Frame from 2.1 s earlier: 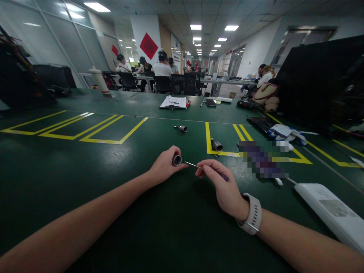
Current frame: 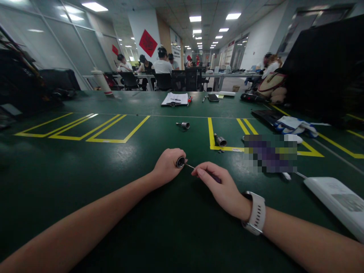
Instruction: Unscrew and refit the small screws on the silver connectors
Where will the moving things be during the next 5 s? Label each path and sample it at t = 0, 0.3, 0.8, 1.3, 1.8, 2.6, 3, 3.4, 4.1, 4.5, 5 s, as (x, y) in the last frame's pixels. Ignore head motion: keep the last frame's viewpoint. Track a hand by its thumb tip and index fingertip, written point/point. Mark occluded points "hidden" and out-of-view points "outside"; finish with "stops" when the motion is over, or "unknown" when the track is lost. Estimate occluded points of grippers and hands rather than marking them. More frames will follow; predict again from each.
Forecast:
left hand: (186, 161)/(183, 164) (187, 161)/(182, 164) (189, 167)/(186, 169) (189, 165)/(183, 165) (189, 165)/(183, 166) (188, 165)/(183, 168) (188, 163)/(184, 166) (189, 167)/(184, 169) (188, 168)/(184, 169) (186, 167)/(185, 169) (186, 165)/(184, 167)
right hand: (198, 170)/(193, 175) (197, 172)/(190, 176) (205, 161)/(200, 170) (209, 161)/(206, 171) (199, 172)/(194, 181) (204, 164)/(197, 173) (200, 171)/(195, 179) (204, 164)/(198, 172) (205, 162)/(200, 171) (201, 171)/(196, 182) (203, 167)/(198, 176)

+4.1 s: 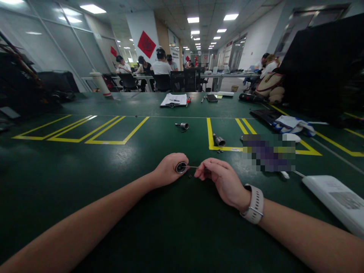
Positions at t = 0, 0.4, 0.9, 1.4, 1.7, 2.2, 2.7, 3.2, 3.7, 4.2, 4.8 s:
silver connector: (181, 168) (181, 167) (181, 165) (182, 165) (182, 164) (182, 162) (187, 162) (190, 161) (188, 161) (188, 158) (187, 158)
purple-handled screwdriver: (205, 169) (207, 175) (207, 171) (207, 169) (210, 168) (211, 166) (211, 167) (214, 166) stops
left hand: (187, 168)/(184, 169) (186, 167)/(185, 169) (186, 165)/(184, 167) (188, 167)/(184, 168) (186, 166)/(184, 165) (182, 167)/(185, 161) (187, 165)/(192, 157) (187, 165)/(193, 156) (188, 167)/(194, 155) (189, 163)/(193, 150) (188, 162)/(191, 150)
right hand: (204, 162)/(199, 171) (200, 170)/(196, 181) (202, 167)/(197, 175) (205, 162)/(201, 171) (208, 161)/(205, 170) (211, 159)/(209, 167) (208, 160)/(204, 169) (209, 159)/(206, 171) (210, 157)/(207, 165) (212, 156)/(209, 163) (211, 159)/(209, 168)

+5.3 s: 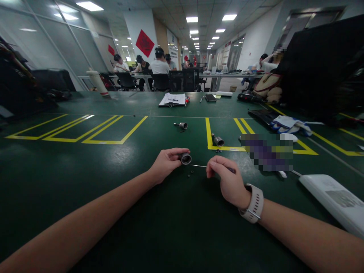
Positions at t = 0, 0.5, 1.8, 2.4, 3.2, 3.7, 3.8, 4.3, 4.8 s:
purple-handled screwdriver: (213, 169) (209, 171) (208, 166) (211, 169) (207, 168) (206, 167) (206, 166) stops
left hand: (186, 163)/(190, 150) (186, 163)/(190, 149) (185, 165)/(189, 157) (189, 166)/(186, 164) stops
right hand: (209, 162)/(209, 174) (198, 166)/(194, 174) (204, 161)/(199, 169) (202, 165)/(197, 174) (204, 162)/(199, 172) (204, 160)/(200, 167) (204, 159)/(200, 167) (205, 158)/(202, 166) (208, 159)/(207, 168)

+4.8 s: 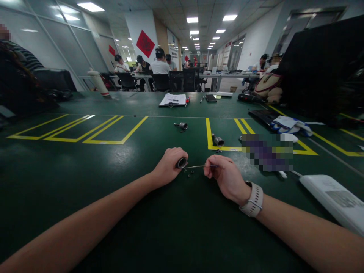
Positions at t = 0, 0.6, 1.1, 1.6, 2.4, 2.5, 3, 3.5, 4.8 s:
silver connector: (182, 162) (174, 152) (172, 149) (174, 152) (189, 187) (189, 186) (194, 194) (193, 198) (190, 196)
purple-handled screwdriver: (209, 166) (197, 170) (186, 228) (235, 202) (252, 259) (252, 262) (234, 254) (229, 259) (244, 216)
small ring-shaped fastener: (192, 172) (192, 172) (192, 172) (192, 172) (192, 172) (192, 172) (192, 172) (192, 172) (205, 228)
small ring-shaped fastener: (185, 171) (185, 171) (185, 171) (185, 171) (209, 225) (209, 220) (194, 199) hidden hidden
left hand: (183, 163)/(185, 164) (178, 155)/(177, 149) (179, 151)/(176, 146) (184, 157)/(181, 147) (187, 195)/(194, 176) (186, 195)/(193, 175) (196, 205)/(199, 183) (196, 199)/(200, 191) (194, 196)/(198, 189)
right hand: (209, 159)/(207, 168) (193, 174)/(187, 168) (198, 249)/(172, 241) (232, 193)/(224, 204) (231, 252)/(233, 272) (233, 260)/outside (224, 255)/(213, 248) (216, 255)/(208, 252) (237, 207)/(238, 235)

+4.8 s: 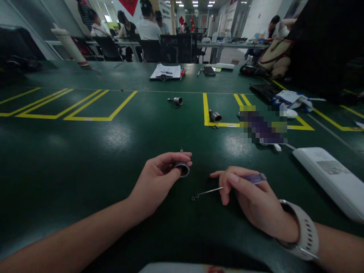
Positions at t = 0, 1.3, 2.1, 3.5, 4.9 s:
silver connector: (182, 168) (188, 167) (190, 170) (189, 173) (189, 174)
purple-handled screwdriver: (236, 184) (230, 222) (230, 222) (224, 221) (222, 229)
small ring-shaped fastener: (197, 196) (191, 171) hidden hidden hidden
left hand: (186, 168)/(191, 162) (191, 174)/(192, 156) stops
right hand: (230, 176)/(229, 200) (217, 216)/(208, 218) (215, 215)/(209, 217) (211, 211)/(206, 217) (210, 216)/(205, 222)

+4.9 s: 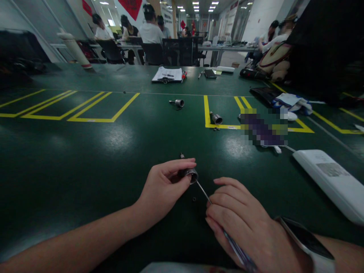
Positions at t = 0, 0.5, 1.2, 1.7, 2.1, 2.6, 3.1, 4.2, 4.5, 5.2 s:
silver connector: (191, 175) (190, 173) (193, 174) (191, 174) (191, 174) (190, 175) (190, 172) (185, 158) (185, 160) (188, 167)
purple-handled screwdriver: (224, 230) (226, 227) (229, 204) (231, 201) (230, 203) (228, 213) (229, 207) (234, 193) (239, 193) (224, 194)
left hand: (194, 177)/(199, 166) (193, 176)/(197, 164) (193, 182)/(202, 169) (193, 180)/(199, 165) (194, 179)/(198, 164) (191, 176)/(197, 166) (192, 177)/(198, 163) (181, 177)/(199, 169) (182, 173)/(198, 164) (187, 175)/(196, 161)
right hand: (211, 217)/(207, 223) (213, 215)/(208, 222) (215, 200)/(210, 208) (219, 199)/(214, 209) (217, 201)/(210, 207) (216, 209)/(206, 214) (217, 207)/(209, 212) (223, 193)/(212, 191) (227, 189)/(218, 198) (213, 193)/(202, 193)

